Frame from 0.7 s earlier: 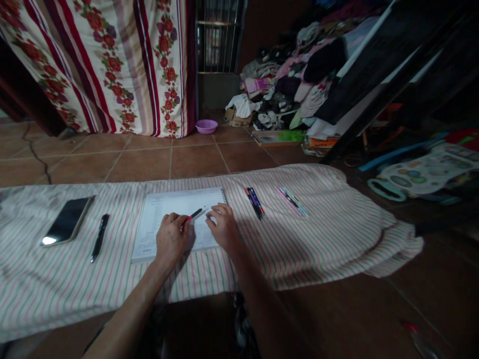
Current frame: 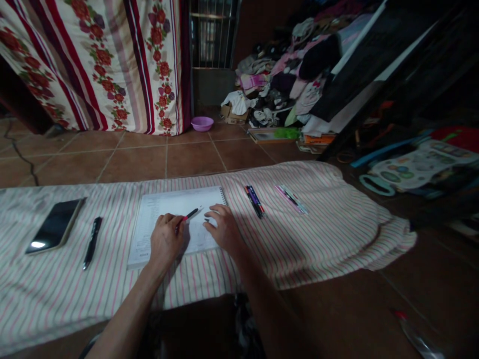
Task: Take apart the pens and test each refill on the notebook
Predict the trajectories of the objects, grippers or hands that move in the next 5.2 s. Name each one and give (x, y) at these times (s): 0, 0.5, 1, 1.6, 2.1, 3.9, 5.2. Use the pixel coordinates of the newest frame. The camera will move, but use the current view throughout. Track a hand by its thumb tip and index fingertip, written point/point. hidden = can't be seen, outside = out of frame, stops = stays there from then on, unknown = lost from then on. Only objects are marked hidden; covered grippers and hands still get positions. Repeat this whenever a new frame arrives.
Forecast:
red pen barrel: (183, 220) (185, 218) (185, 218) (185, 221) (185, 217) (191, 223) (195, 222)
black pen grip section: (192, 213) (193, 213) (196, 215) (196, 218) (194, 208) (199, 215) (204, 213)
left hand: (183, 221)/(185, 218) (185, 219)/(187, 216) (186, 219)/(188, 218) (187, 221)/(188, 220) (186, 217)/(189, 215) (191, 224)/(195, 224) (193, 224)/(197, 224)
right hand: (206, 222)/(204, 217) (212, 212)/(208, 208) (207, 214)/(203, 211) (206, 214)/(204, 216) (206, 209)/(205, 211) unknown

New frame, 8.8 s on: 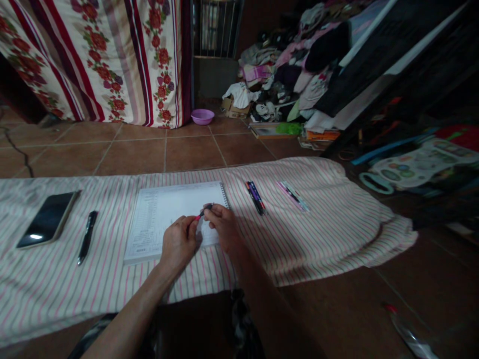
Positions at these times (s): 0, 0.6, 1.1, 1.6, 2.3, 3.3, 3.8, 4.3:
red pen barrel: (196, 219) (195, 220) (194, 221) (193, 221) (190, 222) (186, 225) (183, 226) (181, 227)
left hand: (195, 222)/(199, 221) (196, 221)/(199, 221) (196, 221)/(199, 221) (195, 222)/(198, 219) (191, 224)/(196, 218) (190, 225)/(193, 220) (186, 225)/(189, 225) (185, 225)/(188, 226)

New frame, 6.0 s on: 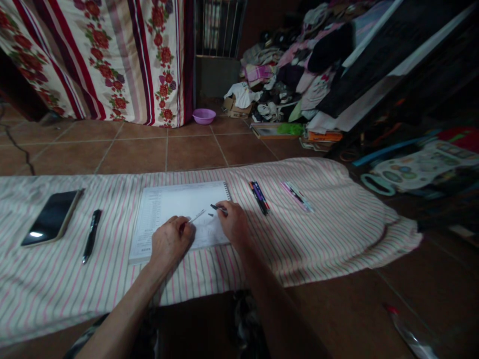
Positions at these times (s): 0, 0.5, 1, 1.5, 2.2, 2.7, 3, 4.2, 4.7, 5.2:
thin white pen refill: (196, 216) (197, 217) (199, 215) (204, 214) (205, 214) (206, 213) (206, 213) (206, 215) (204, 217) (202, 219)
left hand: (188, 224)/(189, 223) (189, 224)/(190, 223) (190, 223)/(192, 223) (195, 223)/(199, 223) (196, 223)/(200, 224) (197, 222)/(201, 218) (195, 223)/(201, 220) (184, 222)/(188, 220) (183, 224)/(187, 217) (191, 223)/(193, 219)
right hand: (221, 210)/(215, 207) (219, 210)/(216, 203) (212, 209)/(209, 202) (210, 209)/(206, 206) (209, 210)/(205, 209) (209, 210)/(206, 212) (210, 210)/(207, 211) (217, 206)/(214, 207) (216, 206)/(213, 209) (212, 207)/(209, 211)

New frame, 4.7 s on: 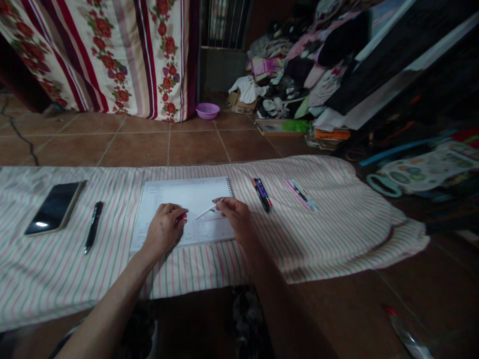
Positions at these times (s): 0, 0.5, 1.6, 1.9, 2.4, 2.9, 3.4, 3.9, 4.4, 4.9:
red pen barrel: (182, 217) hidden (171, 218) (171, 218) (179, 217) (170, 212) (165, 218) (164, 229) (161, 231) (157, 226)
left hand: (185, 219)/(188, 212) (193, 218)/(194, 214) (200, 219)/(196, 224) (202, 218)/(195, 223) (180, 216)/(179, 213) (169, 214)/(170, 211) (166, 221)/(167, 214) (160, 228)/(165, 222) (160, 230)/(162, 222) (163, 231)/(160, 226)
right hand: (218, 202)/(215, 205) (214, 203)/(210, 206) (224, 199)/(220, 199) (224, 200)/(220, 199) (225, 200)/(222, 197) (214, 200)/(211, 197) (185, 220)/(179, 210) (168, 221)/(161, 213) (164, 221)/(155, 221) (167, 232)/(159, 242)

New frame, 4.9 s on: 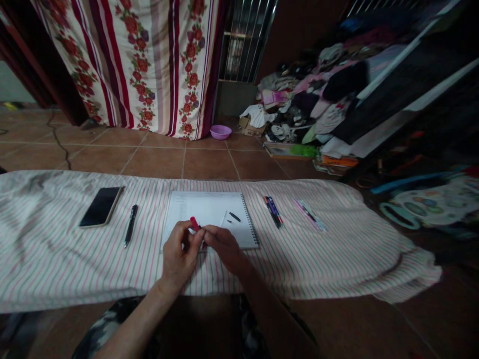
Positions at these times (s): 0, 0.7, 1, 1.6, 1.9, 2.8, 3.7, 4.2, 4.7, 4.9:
red pen barrel: (195, 226) hidden hidden hidden hidden hidden outside outside (197, 348) (197, 318)

